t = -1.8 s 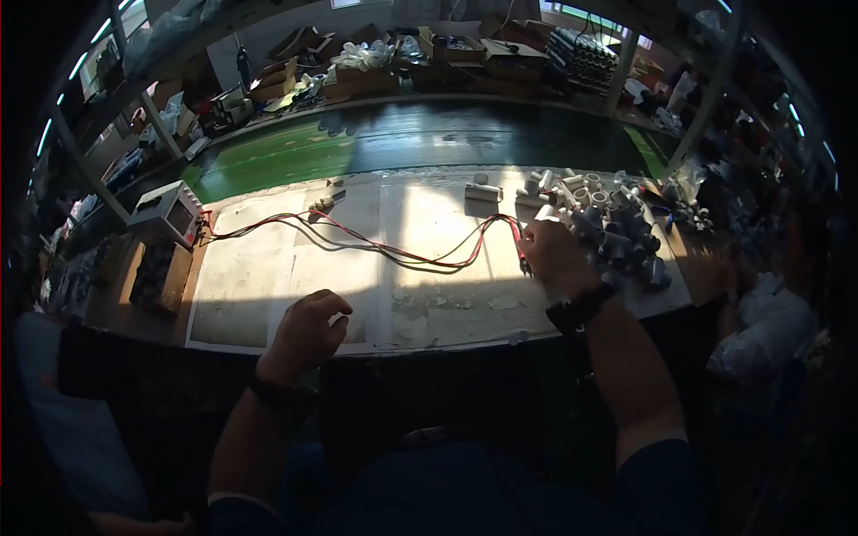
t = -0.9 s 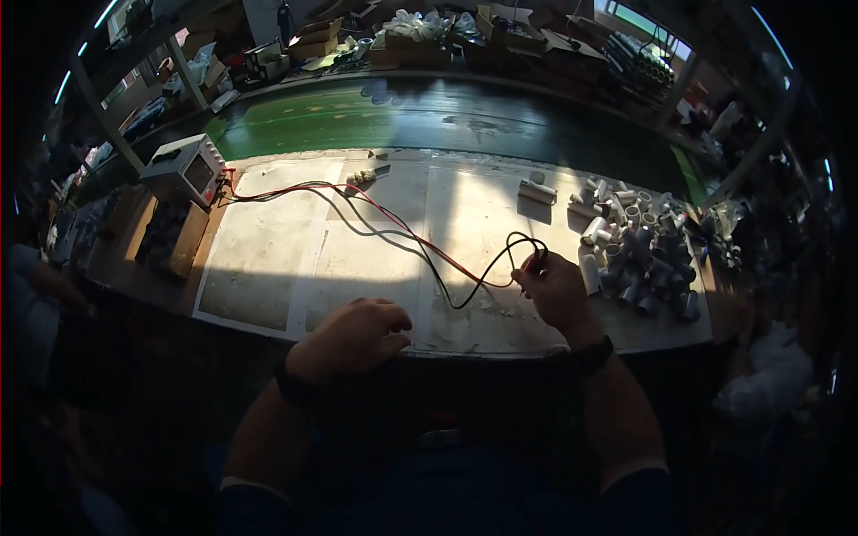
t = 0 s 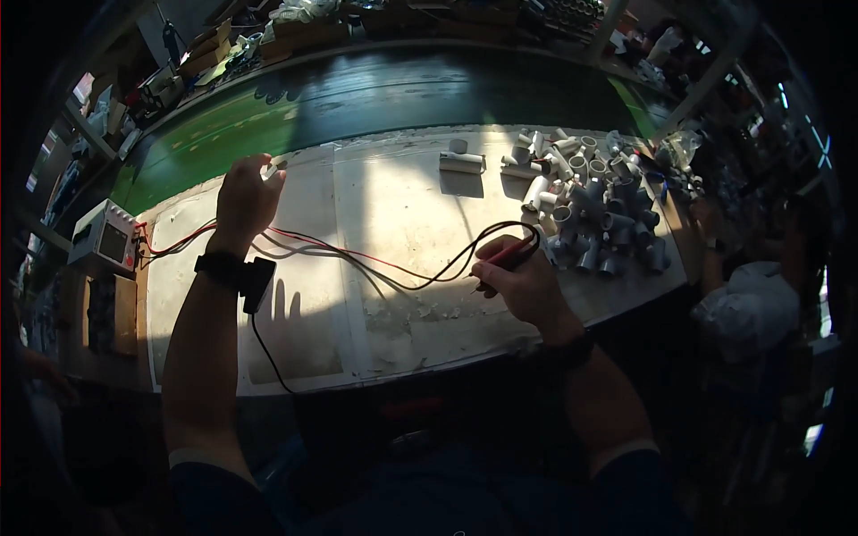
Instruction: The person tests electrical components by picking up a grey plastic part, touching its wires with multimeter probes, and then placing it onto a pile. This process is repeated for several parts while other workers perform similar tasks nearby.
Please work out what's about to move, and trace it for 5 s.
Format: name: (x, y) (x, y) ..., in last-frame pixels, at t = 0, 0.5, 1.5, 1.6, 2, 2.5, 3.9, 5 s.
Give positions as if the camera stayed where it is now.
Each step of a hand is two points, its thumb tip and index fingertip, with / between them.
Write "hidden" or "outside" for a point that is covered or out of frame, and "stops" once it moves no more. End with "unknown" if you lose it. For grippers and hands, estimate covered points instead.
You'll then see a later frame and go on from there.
red and black test probes with leads: (504, 261) (472, 290) (530, 290) (503, 284) (491, 279) (511, 285) (520, 295) (509, 283)
left hand: (278, 182)/(266, 172) (441, 334)/(438, 321) (339, 279)/(326, 266) (356, 302)/(344, 288) (372, 357)/(367, 342) (154, 279)/(152, 278) (152, 270)/(144, 262) (375, 320)/(369, 314)
right hand: (476, 264)/(479, 269) (446, 295)/(448, 304) (496, 302)/(497, 299) (477, 301)/(477, 299) (468, 295)/(470, 295) (484, 294)/(486, 291) (488, 308)/(491, 299) (477, 289)/(480, 292)

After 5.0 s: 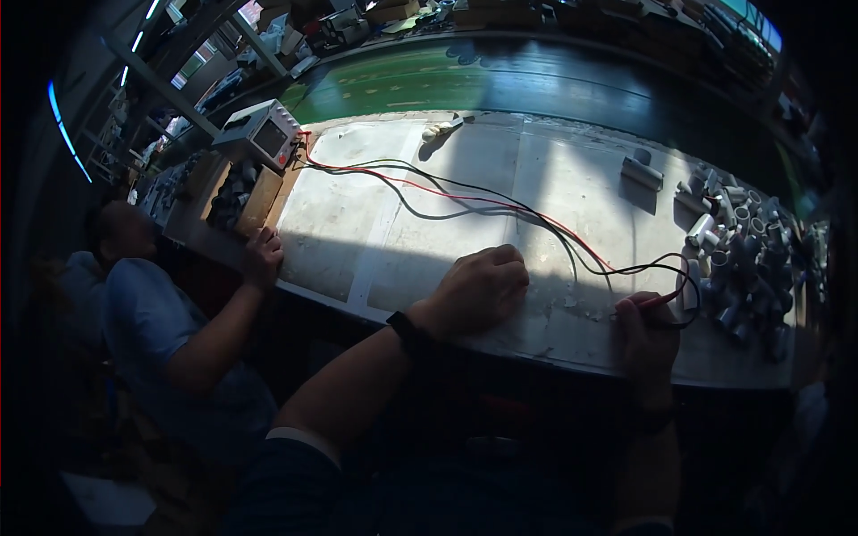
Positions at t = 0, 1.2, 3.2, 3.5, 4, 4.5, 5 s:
red and black test probes with leads: (653, 307) (666, 311) (629, 264) (629, 267) (616, 274) stops
grey plastic T-shaped part with wires: hidden hidden (514, 300) (514, 302) (510, 312) (505, 323) (500, 338)
left hand: (518, 291)/(514, 284) (531, 280)/(526, 276) (528, 289)/(508, 262) (527, 289)/(521, 281) (525, 308)/(525, 301) (503, 331)/(518, 308) (515, 355)/(508, 322)
right hand: (622, 302)/(624, 305) (631, 305)/(633, 305) (604, 272)/(608, 279) (603, 273)/(608, 281) (591, 274)/(594, 284) (590, 278)/(596, 286) (586, 280)/(591, 288)

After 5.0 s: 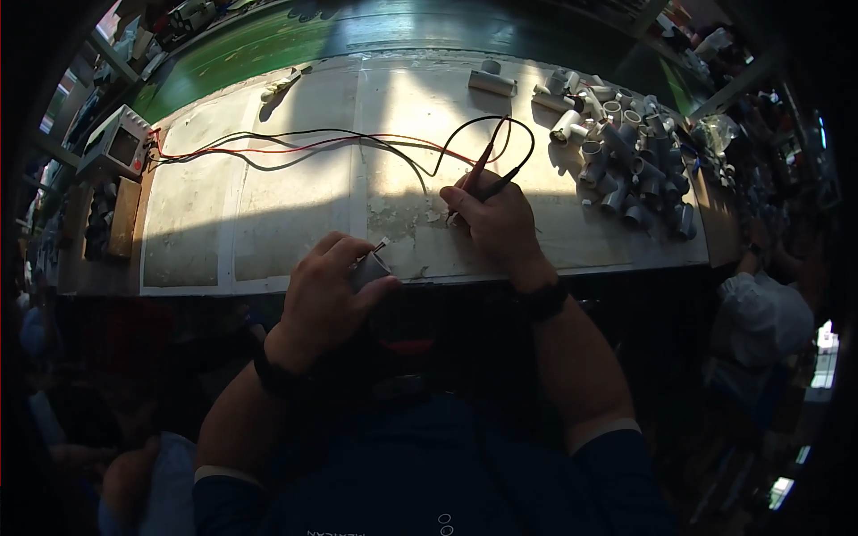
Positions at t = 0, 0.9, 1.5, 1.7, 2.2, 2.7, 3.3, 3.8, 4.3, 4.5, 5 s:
red and black test probes with leads: (476, 182) (411, 230) (397, 246) (398, 234) (402, 237) (403, 240) (406, 236) (400, 242) (399, 251) (394, 250) (409, 249)
grey plastic T-shaped part with wires: (369, 272) (359, 312) (359, 313) (359, 312) (361, 313) (362, 313) (363, 313) (363, 313) (362, 311) (357, 310) (367, 307)
left hand: (390, 286)/(372, 253) (385, 317)/(369, 287) stops
right hand: (445, 191)/(453, 199) (376, 240)/(384, 245) (360, 255)/(373, 251) (362, 247)/(376, 246) (367, 254)/(375, 251) (367, 257)/(374, 254) (372, 242)/(379, 238) (367, 253)/(375, 244) (363, 266)/(371, 252) (362, 268)/(369, 255) (375, 265)/(378, 256)

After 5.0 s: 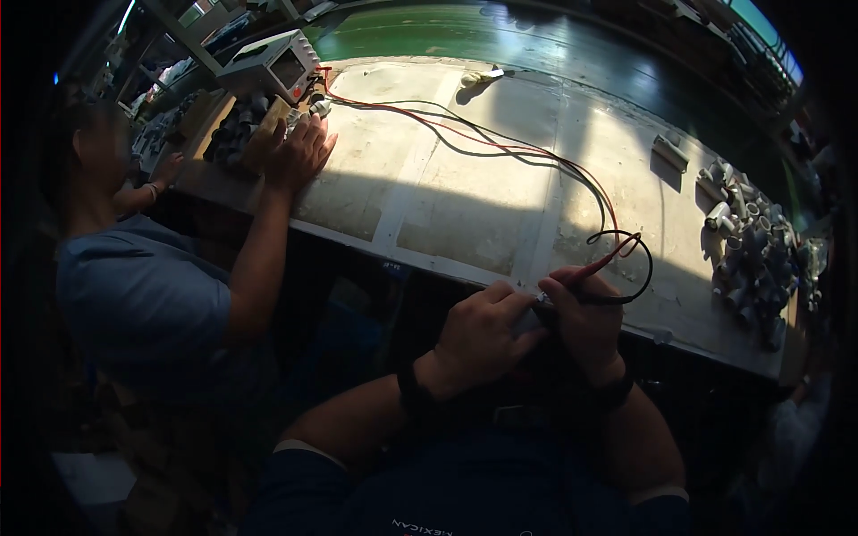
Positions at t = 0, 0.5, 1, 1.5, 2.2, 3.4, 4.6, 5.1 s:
red and black test probes with leads: (583, 281) (581, 282) (569, 274) (565, 265) (605, 244) hidden (667, 305) (667, 305)
heap of grey plastic parts: (751, 255) (751, 255) (751, 255) (751, 255) (751, 255) (751, 255) (751, 255) (729, 244)
right hand: (547, 285)/(551, 277) (547, 284)/(550, 278) (535, 282)/(543, 278) (541, 271)/(545, 268) (590, 255)/(595, 254) (589, 256)/(596, 255) (751, 296)/(772, 301) (719, 269)/(754, 256)

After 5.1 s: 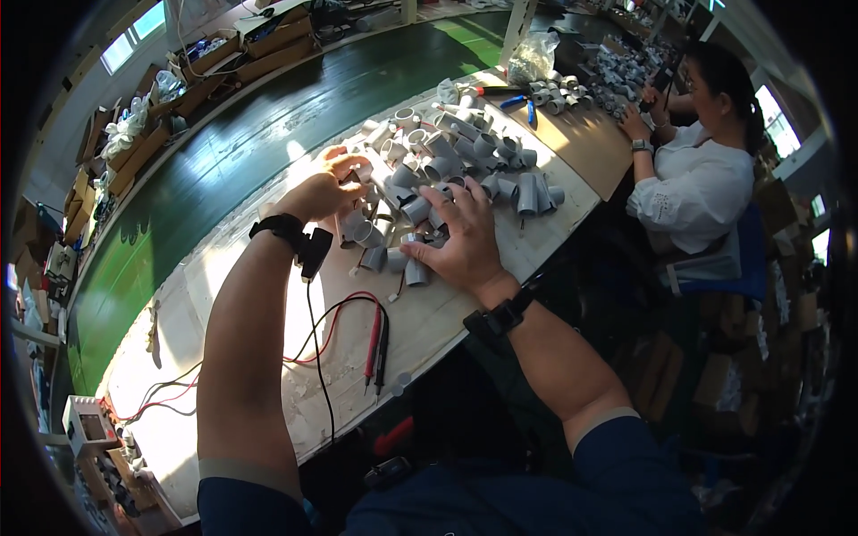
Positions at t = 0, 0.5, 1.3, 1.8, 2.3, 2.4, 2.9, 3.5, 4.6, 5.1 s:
red and black test probes with leads: (377, 348) (377, 348) hidden hidden hidden hidden hidden hidden hidden (341, 445)
heap of grey plastic parts: (398, 208) (326, 272) (289, 309) stops
left hand: (363, 190)/(363, 162) (295, 255)/(293, 222) (270, 217)/(269, 184) (272, 241)/(280, 209) (289, 230)/(272, 198) (305, 220)/(290, 196) (316, 260)/(311, 222) (279, 330)/(260, 288) (323, 483)/(313, 469) (236, 447)/(232, 438)
right hand: (405, 247)/(427, 188) (341, 283)/(331, 222) (336, 139)/(354, 100) (286, 207)/(310, 188) (406, 206)/(431, 162) (403, 228)/(421, 180) (409, 259)/(416, 219) (375, 320)/(371, 265) (356, 466)/(352, 456) (312, 373)/(311, 364)

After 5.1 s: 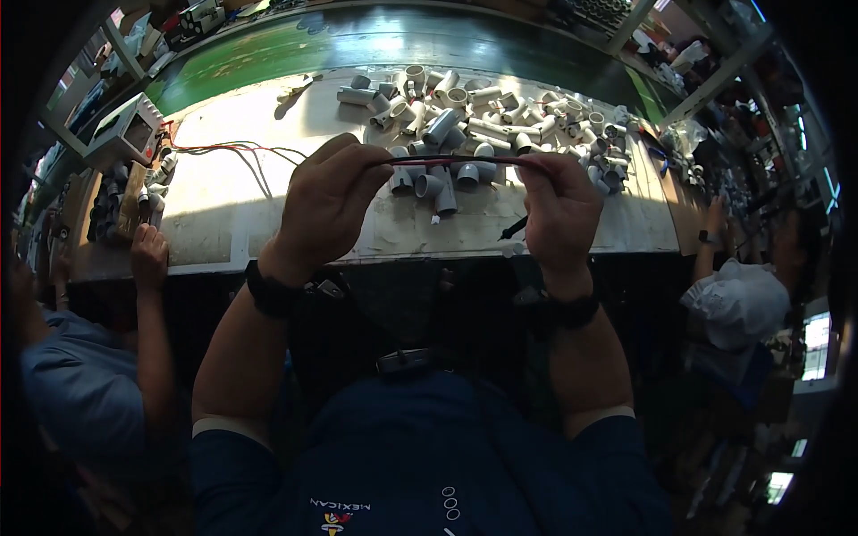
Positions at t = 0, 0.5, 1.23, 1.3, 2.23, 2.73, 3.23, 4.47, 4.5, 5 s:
red and black test probes with leads: (526, 214) (500, 199) (517, 206) (515, 199) (501, 221) (515, 218) (499, 221) (377, 234) (377, 231) (371, 203)
grey plastic T-shaped part with wires: (401, 174) (401, 174) (401, 174) (401, 174) (401, 174) (399, 175) (366, 180) (322, 294) (318, 291) (331, 275)
left hand: (391, 172)/(391, 166) (386, 157)/(390, 140) (440, 259)/(438, 240) (428, 244)/(424, 228) (386, 219)/(384, 181) (399, 194)/(390, 146) (378, 204)/(359, 158) (354, 314)/(338, 270) (353, 313)/(332, 268) (366, 298)/(344, 257)
right hand: (519, 166)/(520, 161) (504, 162)/(491, 162) (493, 209)/(502, 207) (491, 205)/(501, 204) (474, 217)/(477, 216) (483, 214)/(485, 211) (452, 219)/(458, 208) (354, 230)/(359, 222) (350, 230)/(356, 223) (347, 205)/(352, 211)

